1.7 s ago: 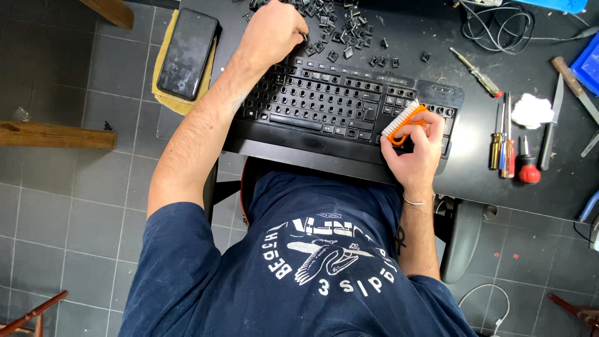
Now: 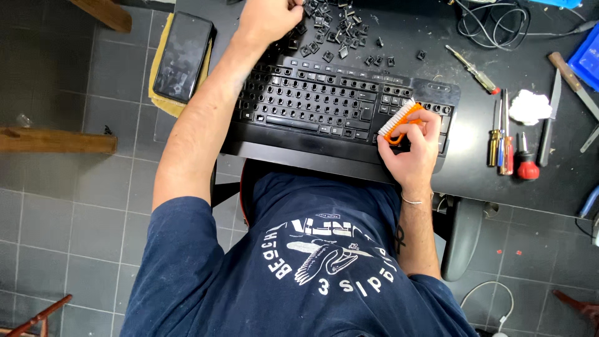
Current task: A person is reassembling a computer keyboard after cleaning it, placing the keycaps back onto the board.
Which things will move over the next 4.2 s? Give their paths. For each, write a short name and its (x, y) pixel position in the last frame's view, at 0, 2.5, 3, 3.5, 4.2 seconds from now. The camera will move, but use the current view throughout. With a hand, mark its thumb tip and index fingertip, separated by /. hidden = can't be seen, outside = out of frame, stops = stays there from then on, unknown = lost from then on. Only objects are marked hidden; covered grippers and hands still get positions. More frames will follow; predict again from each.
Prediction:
orange brush with white bristles: (401, 123) (400, 121) (360, 149) (340, 153) (319, 162)
black keycap: hidden hidden (328, 132) (326, 143) (306, 126)
right hand: (383, 133)/(395, 136) (382, 132)/(395, 135) (347, 171)/(356, 164) (329, 173)/(336, 171) (313, 181)/(318, 180)

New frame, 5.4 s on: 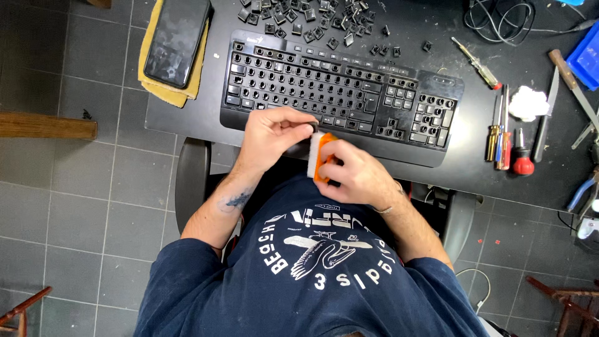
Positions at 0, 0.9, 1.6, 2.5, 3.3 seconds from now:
orange brush with white bristles: (320, 156) (330, 146) (380, 119) (383, 114) (382, 113)
black keycap: (314, 126) (326, 130) (260, 97) (264, 109) (262, 104)
left hand: (314, 129)/(313, 114) (327, 135)/(321, 125) (262, 99)/(258, 87) (267, 112)/(266, 107) (263, 105)/(265, 100)
right hand: (317, 175)/(323, 175) (314, 164)/(320, 166) (359, 135)/(371, 138) (364, 128)/(378, 131) (364, 127)/(378, 130)

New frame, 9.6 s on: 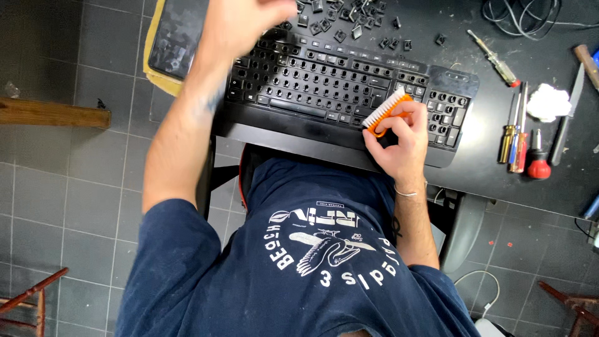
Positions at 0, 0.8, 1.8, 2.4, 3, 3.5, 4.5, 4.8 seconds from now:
orange brush with white bristles: (387, 111) (322, 152) (316, 154) (333, 139) (360, 120) (395, 105) stops
black keycap: (299, 7) hidden (308, 128) (314, 129) (296, 115) (246, 78) (244, 59) (254, 65)
left hand: (292, 8)/(279, 1) (314, 133)/(317, 123) (308, 129)/(307, 119) (310, 132)/(309, 124) (292, 117)/(297, 105) (238, 82)/(246, 70) (250, 65)/(252, 55) (251, 68)/(253, 62)
right hand: (368, 128)/(380, 131) (314, 172)/(322, 172) (311, 173)/(315, 172) (320, 157)/(326, 159) (342, 137)/(352, 139) (377, 120)/(386, 127) stops

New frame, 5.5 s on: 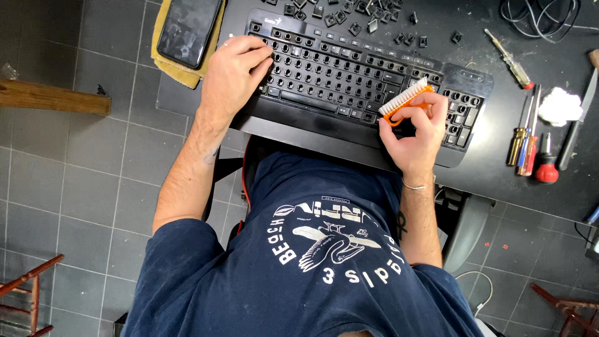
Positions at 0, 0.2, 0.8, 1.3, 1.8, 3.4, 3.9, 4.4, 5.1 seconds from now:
orange brush with white bristles: (406, 101) (406, 100) (406, 101) (404, 101) (404, 101) (404, 101) (403, 103) (404, 103) (335, 144)
left hand: (269, 57)/(271, 50) (268, 57)/(270, 50) (284, 81)/(270, 55) (283, 81)/(271, 55) (281, 80)/(271, 56) (241, 2)/outside unknown
right hand: (387, 116)/(396, 120) (386, 116)/(395, 120) (385, 117)/(395, 120) (384, 117)/(395, 121) (384, 117)/(395, 120) (384, 117)/(394, 119) (382, 117)/(394, 122) (383, 116)/(395, 120) (326, 163)/(331, 164)

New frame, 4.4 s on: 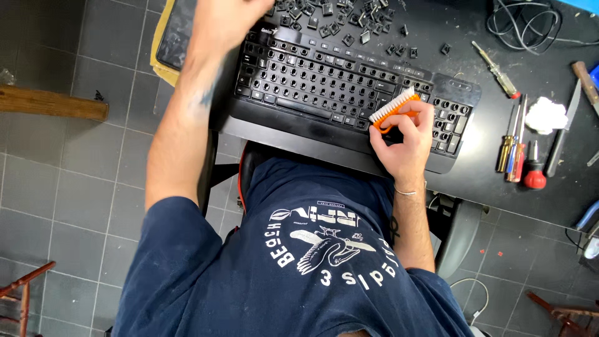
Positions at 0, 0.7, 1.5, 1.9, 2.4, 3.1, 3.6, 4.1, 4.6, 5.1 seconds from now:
orange brush with white bristles: (394, 110) (328, 149) (335, 144) (320, 153) (326, 145) (344, 133) (357, 132) (371, 124) stops
black keycap: hidden hidden (308, 134) (317, 118) (325, 116) (323, 125) (312, 119) (283, 107) (267, 90) (259, 92)
left hand: outside (321, 132)/(324, 121) (305, 133)/(307, 122) (315, 118)/(315, 107) (323, 123)/(323, 110) (322, 126)/(323, 105) (315, 129)/(313, 108) (279, 112)/(293, 103) (266, 96)/(266, 83) (258, 98)/(260, 84)
right hand: (374, 122)/(386, 126) (319, 167)/(323, 168) (325, 163)/(331, 164) (313, 173)/(319, 171) (316, 162)/(321, 164) (329, 151)/(337, 152) (341, 151)/(349, 151) (354, 141)/(367, 141) stops

